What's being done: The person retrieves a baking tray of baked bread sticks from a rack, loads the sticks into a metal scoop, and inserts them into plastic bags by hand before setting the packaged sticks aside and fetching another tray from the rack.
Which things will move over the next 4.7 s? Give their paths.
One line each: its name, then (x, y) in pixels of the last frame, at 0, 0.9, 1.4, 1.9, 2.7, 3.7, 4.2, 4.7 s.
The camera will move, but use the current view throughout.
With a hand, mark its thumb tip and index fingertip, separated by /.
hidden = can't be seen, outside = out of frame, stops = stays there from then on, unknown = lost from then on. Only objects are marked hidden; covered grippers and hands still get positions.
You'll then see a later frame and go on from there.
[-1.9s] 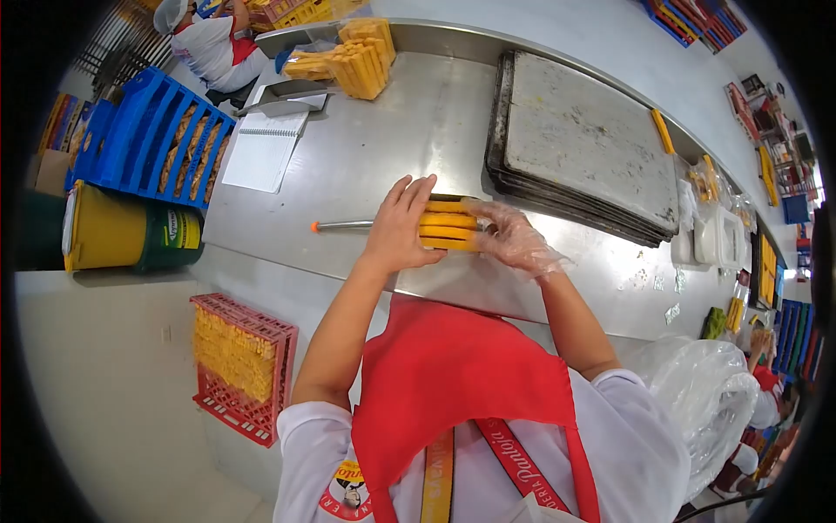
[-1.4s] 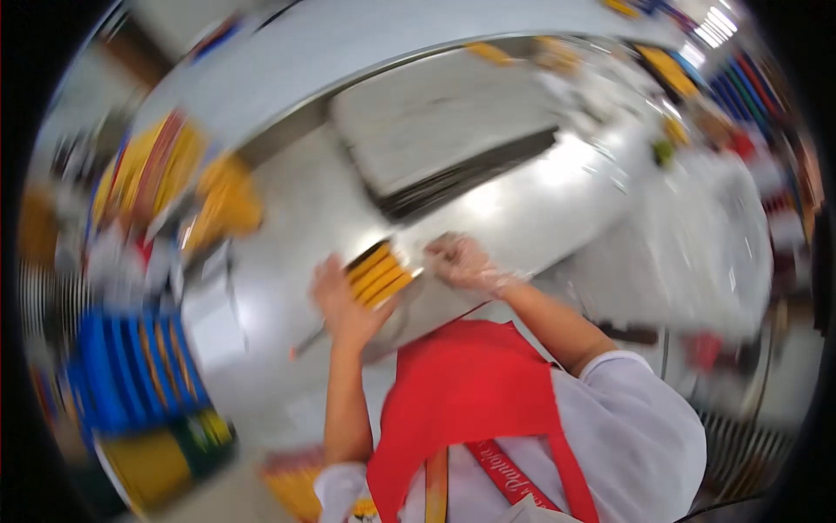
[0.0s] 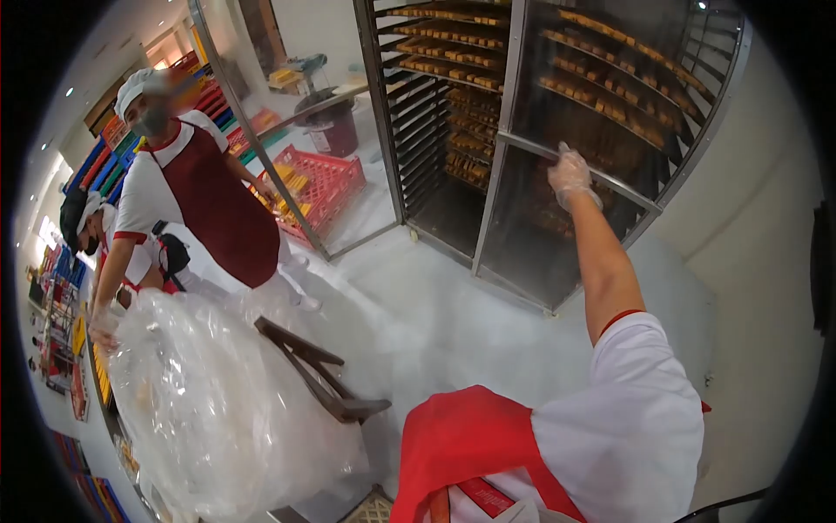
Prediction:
baking tray of bread sticks: hidden hidden hidden hidden (568, 181) (367, 196) outside hidden
metal-framed rack door: (594, 163) (663, 424) (663, 424) (663, 424) (663, 424) hidden hidden hidden
right hand: (558, 165)/(564, 150) (436, 323)/(433, 314) (534, 286)/(533, 287) (593, 158)/(592, 158) (577, 211)/(581, 201) (436, 228)/(423, 199) (252, 506)/(222, 500) outside

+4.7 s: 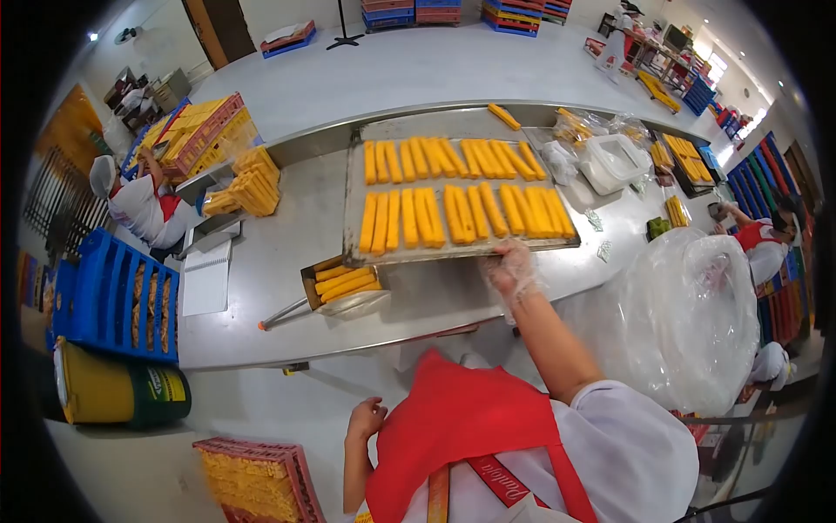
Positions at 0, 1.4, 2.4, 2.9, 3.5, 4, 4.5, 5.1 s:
metal scoop with orange-tipped handle: (344, 284) (344, 284) (393, 289) (419, 284) stops
baking tray of bread sticks: (457, 194) (460, 158) stops
handful of bread sticks: (344, 278) (344, 278) (390, 282) (416, 277) (419, 280) (418, 278) (419, 276) hidden
single bread stick: hidden (456, 114) (456, 114) (456, 114) (456, 114) (467, 129) (431, 132) (415, 237)
handful of bread sticks: (385, 221) (419, 185) stops
handful of bread sticks: (381, 162) (401, 141) stops
left hand: (384, 409)/(378, 400) (319, 322)/(302, 309) (364, 290)/(354, 262) (391, 280)/(389, 259) (392, 282)/(395, 267) (394, 284)/(394, 270) (393, 282)/(393, 269) (394, 282)/(390, 264)
right hand: (497, 244)/(484, 228) (390, 211)/(373, 191) (417, 244)/(418, 241) (514, 121)/(517, 114) (490, 172)/(490, 170) (491, 146)/(492, 138) (488, 188)/(480, 178) (454, 266)/(452, 255)

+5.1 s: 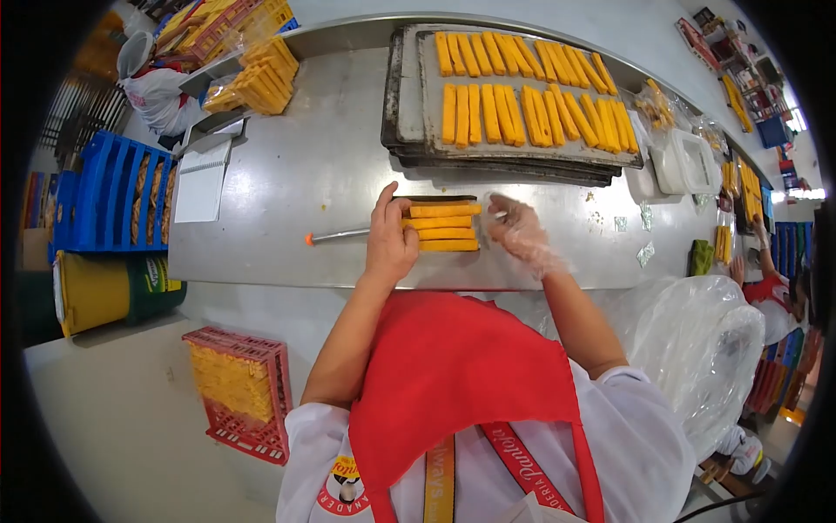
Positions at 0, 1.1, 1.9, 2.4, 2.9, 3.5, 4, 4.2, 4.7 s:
single bread stick: (444, 211) (421, 203) (427, 207) hidden hidden hidden hidden hidden hidden
handful of bread sticks: (466, 114) (469, 124) (488, 154) (446, 231) (457, 230) stops
left hand: (407, 228)/(407, 206) (417, 216)/(411, 197) (406, 210)/(409, 195) (397, 211)/(404, 190) (396, 210)/(402, 189) (405, 211)/(402, 190) (404, 215)/(401, 189) (407, 221)/(401, 190) (413, 220)/(399, 190)
right hand: (484, 225)/(485, 208) (467, 151)/(497, 115) (496, 185)/(512, 153) (465, 255)/(455, 209) (485, 230)/(490, 212) (523, 220)/(524, 211) (499, 217)/(499, 215) stops

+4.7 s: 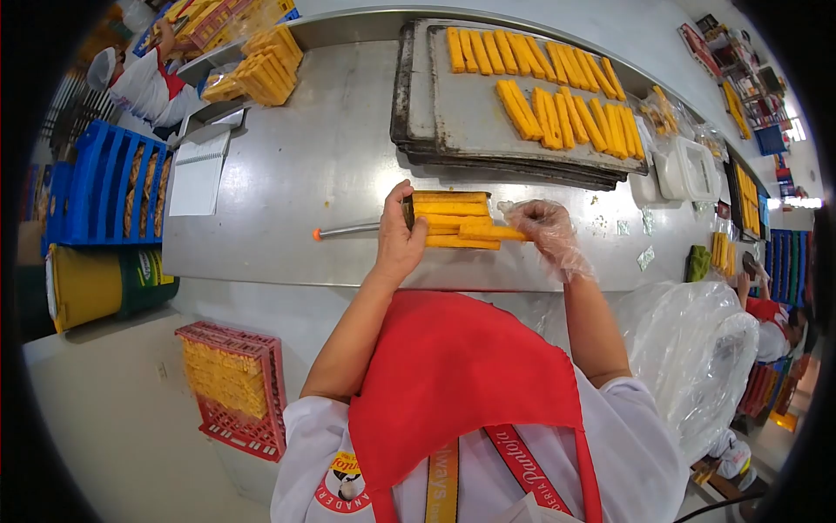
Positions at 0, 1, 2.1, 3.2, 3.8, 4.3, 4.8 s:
handful of bread sticks: (468, 229) (449, 226) (459, 226) (455, 218) (462, 210) stops
left hand: (421, 219)/(408, 188) (407, 224)/(403, 192) (411, 217)/(394, 185) (394, 212)/(392, 176) (414, 191)/(399, 156) (489, 199)/(445, 141) (689, 376)/(694, 360)
right hand: (511, 220)/(513, 218) (477, 197)/(487, 218) (519, 232)/(515, 228) (496, 197)/(508, 180) (611, 214)/(625, 214) (601, 239)/(601, 234) (602, 337)/(593, 330)

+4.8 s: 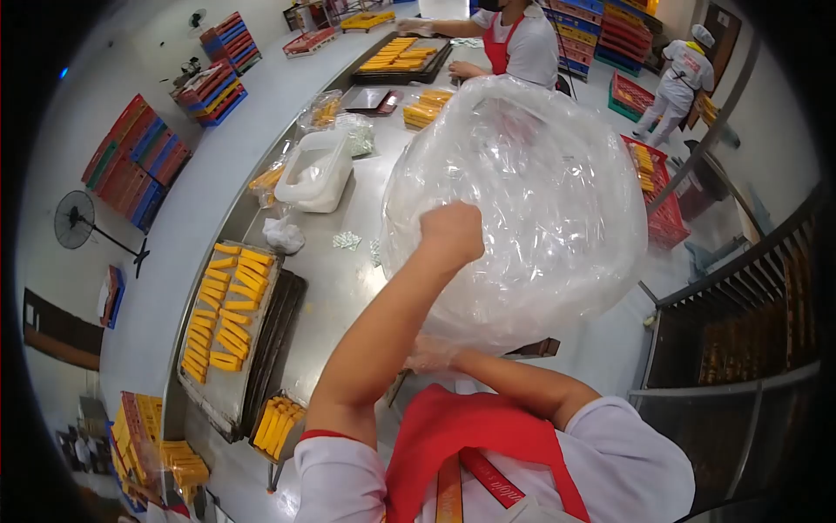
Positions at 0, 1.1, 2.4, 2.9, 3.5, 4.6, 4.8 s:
metal scoop with orange-tipped handle: (278, 429) (278, 429) (278, 429) (278, 429) (293, 411) (292, 470) (288, 460)
clear plastic bag: hidden (273, 464) outside (224, 519) (237, 487) (253, 496) (248, 493)
small sachet: hidden hidden outside (225, 521) (218, 492) (220, 498) (222, 503)
handful of bread sticks: (277, 426) (277, 426) (277, 426) (277, 426) (288, 407) (289, 472) (285, 464)
left hand: (479, 240)/(463, 228) (296, 487)/(278, 478) outside outside/(213, 516) (257, 499)/(245, 484) (286, 490)/(264, 468) (245, 480)/(234, 470)
right hand: (399, 357)/(397, 359) (288, 464)/(289, 462) outside (258, 485)/(272, 493) (299, 432)/(307, 443) (293, 474)/(305, 470) (289, 459)/(297, 454)

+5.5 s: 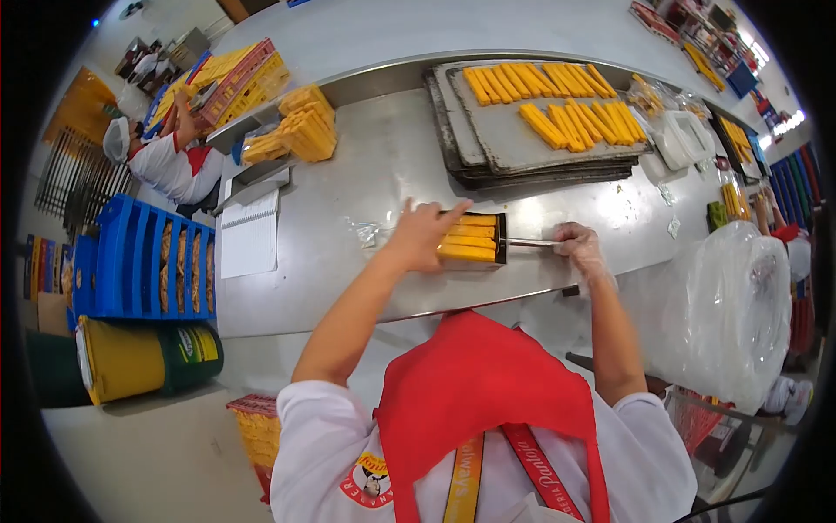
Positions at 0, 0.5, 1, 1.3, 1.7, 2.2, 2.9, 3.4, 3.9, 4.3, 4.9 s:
metal scoop with orange-tipped handle: (473, 239) (513, 245) (514, 237) (446, 242) (441, 262) (423, 250) (421, 246) (437, 237) (440, 237) (442, 235) (438, 223)
clear plastic bag: (411, 238) (401, 250) (298, 140) (305, 154) stops
handful of bread sticks: (466, 238) (393, 250) (299, 140) (308, 157) stops
left hand: (438, 271)/(463, 204) (415, 269)/(427, 215) (318, 154)/(270, 156) (376, 169)/(328, 159) (447, 229)/(400, 191) (440, 260)/(389, 216) (442, 275)/(364, 237) (449, 265)/(384, 214) (455, 268)/(387, 215) (462, 264)/(392, 221) (446, 259)/(404, 194)
right hand: (550, 249)/(553, 242) (553, 239)/(543, 219) (548, 233)/(544, 225) (500, 240)/(496, 244) (587, 149)/(586, 147) (501, 88)/(514, 87) (432, 196)/(444, 189) (483, 94)/(482, 115) (471, 121)/(485, 116) (477, 91)/(505, 84) (480, 97)/(496, 81)

